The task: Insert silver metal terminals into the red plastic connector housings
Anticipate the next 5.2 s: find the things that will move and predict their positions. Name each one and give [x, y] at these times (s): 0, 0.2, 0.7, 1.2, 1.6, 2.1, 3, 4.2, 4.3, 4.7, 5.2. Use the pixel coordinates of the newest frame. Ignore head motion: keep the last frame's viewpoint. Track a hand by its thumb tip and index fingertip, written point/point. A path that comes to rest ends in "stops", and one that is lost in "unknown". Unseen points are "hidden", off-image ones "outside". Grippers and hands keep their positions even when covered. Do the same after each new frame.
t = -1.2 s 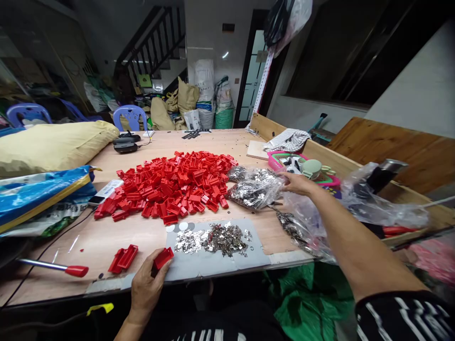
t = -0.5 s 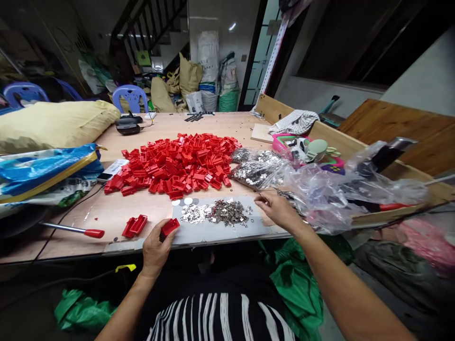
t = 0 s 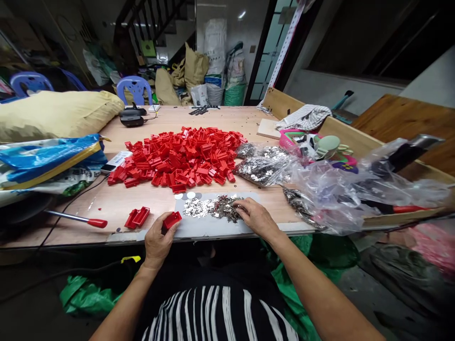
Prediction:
red plastic connector housing: [172, 220] [173, 220] [173, 219] [173, 219] [174, 219] [173, 219] [173, 220] [190, 219] [193, 219] [200, 220] [211, 217]
right hand: [240, 209]/[233, 204] [243, 206]/[237, 202] [228, 204]/[219, 200] [241, 203]/[234, 199] [227, 208]/[222, 205] [225, 213]/[221, 212] [224, 216]/[223, 216] [225, 218]/[223, 217] [225, 218]/[222, 216] [225, 215]/[223, 214] [221, 217]/[221, 219]

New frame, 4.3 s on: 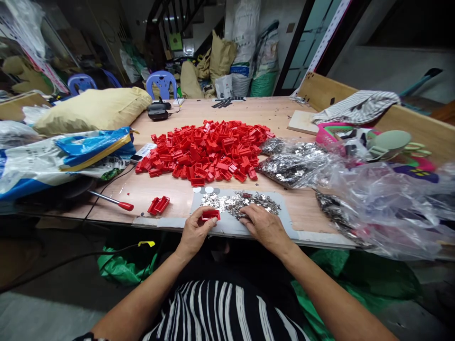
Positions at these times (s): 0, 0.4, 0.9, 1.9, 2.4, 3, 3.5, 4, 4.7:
red plastic connector housing: [210, 215] [217, 217] [229, 215] [224, 219] [233, 217] [221, 210] [211, 219] [207, 222] [207, 223]
small yellow-handled metal pick tool: hidden [247, 214] [241, 216] [258, 213] [260, 221] [259, 220] hidden hidden hidden
left hand: [216, 218]/[215, 211] [224, 219]/[226, 214] [234, 212]/[235, 214] [230, 215]/[230, 220] [236, 216]/[238, 217] [227, 212]/[229, 211] [218, 223]/[211, 210] [214, 227]/[209, 215] [213, 227]/[207, 217]
right hand: [244, 218]/[241, 215] [244, 215]/[242, 214] [240, 216]/[240, 219] [257, 215]/[251, 213] [258, 222]/[254, 218] [260, 220]/[252, 217] [250, 216]/[244, 213] [248, 212]/[247, 216] [254, 213]/[250, 213]

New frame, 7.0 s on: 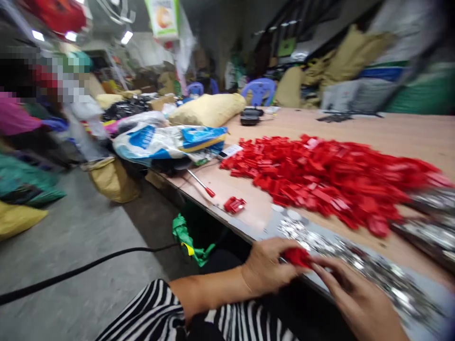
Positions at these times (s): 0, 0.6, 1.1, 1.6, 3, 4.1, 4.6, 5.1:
red plastic connector housing: [296, 257] [300, 260] [303, 263] [306, 271] [300, 290] [280, 257] [282, 258] [285, 256]
small yellow-handled metal pick tool: hidden hidden hidden [345, 289] [342, 306] [311, 252] [309, 253] [326, 262]
left hand: [318, 275]/[309, 251] [313, 276]/[302, 251] [314, 279]/[303, 255] [318, 284]/[316, 268] [310, 310]/[306, 282] [290, 269]/[285, 252] [292, 271]/[285, 253] [295, 266]/[290, 252]

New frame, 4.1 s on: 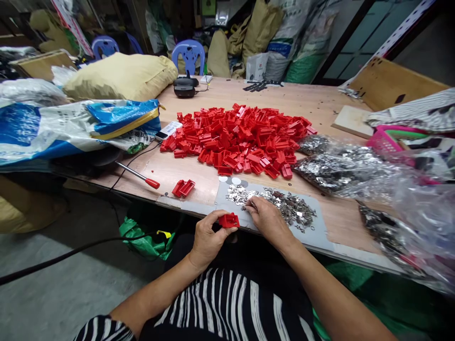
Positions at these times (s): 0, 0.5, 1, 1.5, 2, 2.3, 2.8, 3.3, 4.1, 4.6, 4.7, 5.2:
red plastic connector housing: [228, 221] [230, 221] [231, 218] [238, 218] [231, 213] [233, 212] [236, 214] [238, 216] stops
small yellow-handled metal pick tool: [250, 205] [248, 206] [259, 210] [257, 218] [248, 218] [247, 224] [249, 225] [252, 226] [246, 231] [246, 232] [247, 232] [250, 232]
left hand: [236, 227]/[231, 215] [238, 228]/[231, 215] [239, 224]/[235, 213] [246, 227]/[244, 208] [239, 222]/[238, 207] [240, 220]/[238, 201] [241, 222]/[241, 201] [243, 225]/[242, 203] [243, 229]/[245, 208] [241, 227]/[244, 210] [241, 225]/[244, 209] [241, 223]/[243, 207]
right hand: [249, 206]/[246, 207] [247, 209]/[245, 210] [248, 210]/[250, 208] [247, 218]/[250, 214] [253, 222]/[243, 217] [248, 223]/[237, 219] [246, 226]/[240, 226] [246, 227]/[244, 224] [246, 233]/[240, 234] [247, 234]/[240, 235] [248, 234]/[241, 234] [251, 233]/[243, 231]

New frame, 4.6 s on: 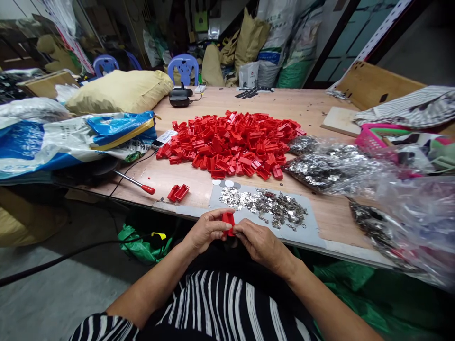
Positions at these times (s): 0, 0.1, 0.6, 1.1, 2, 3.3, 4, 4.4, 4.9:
red plastic connector housing: [228, 222] [228, 222] [229, 220] [228, 218] [224, 213] [230, 220] [207, 201] [190, 191] [190, 193]
red plastic connector housing: hidden hidden hidden hidden hidden hidden hidden [268, 175] [231, 220]
left hand: [232, 227]/[236, 211] [231, 225]/[235, 210] [232, 223]/[234, 208] [233, 225]/[232, 205] [229, 221]/[234, 207] [227, 212]/[227, 215] [210, 205]/[211, 205] [197, 199]/[198, 188] [234, 217]/[232, 205]
right hand: [239, 234]/[232, 236] [239, 233]/[233, 234] [242, 233]/[234, 231] [242, 231]/[237, 224] [239, 222]/[233, 221] [239, 225]/[230, 212] [263, 196]/[258, 191] [273, 179]/[267, 176] [240, 227]/[237, 227]

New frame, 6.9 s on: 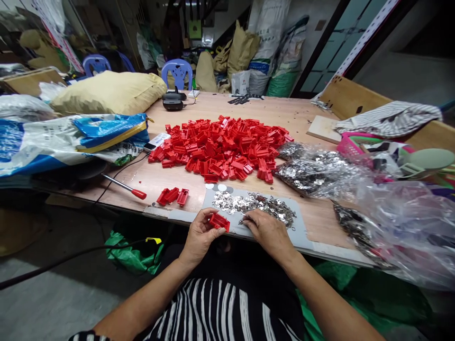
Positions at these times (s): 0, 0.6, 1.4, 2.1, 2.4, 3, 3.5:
red plastic connector housing: [219, 222] [224, 224] [229, 237] [229, 238] [231, 240] [228, 234] [231, 241]
small yellow-handled metal pick tool: [247, 219] [252, 224] [245, 229] [252, 228] [248, 229] [250, 232] [249, 235]
left hand: [225, 229]/[217, 212] [228, 229]/[225, 212] [228, 226]/[236, 229] [230, 226]/[234, 219] [233, 227]/[238, 221] [234, 242]/[238, 229] [233, 250]/[232, 235]
right hand: [247, 220]/[245, 220] [241, 222]/[239, 224] [239, 229]/[232, 231] [237, 229]/[243, 230] [237, 232]/[244, 233] [236, 231]/[239, 227] [238, 239]/[234, 232]

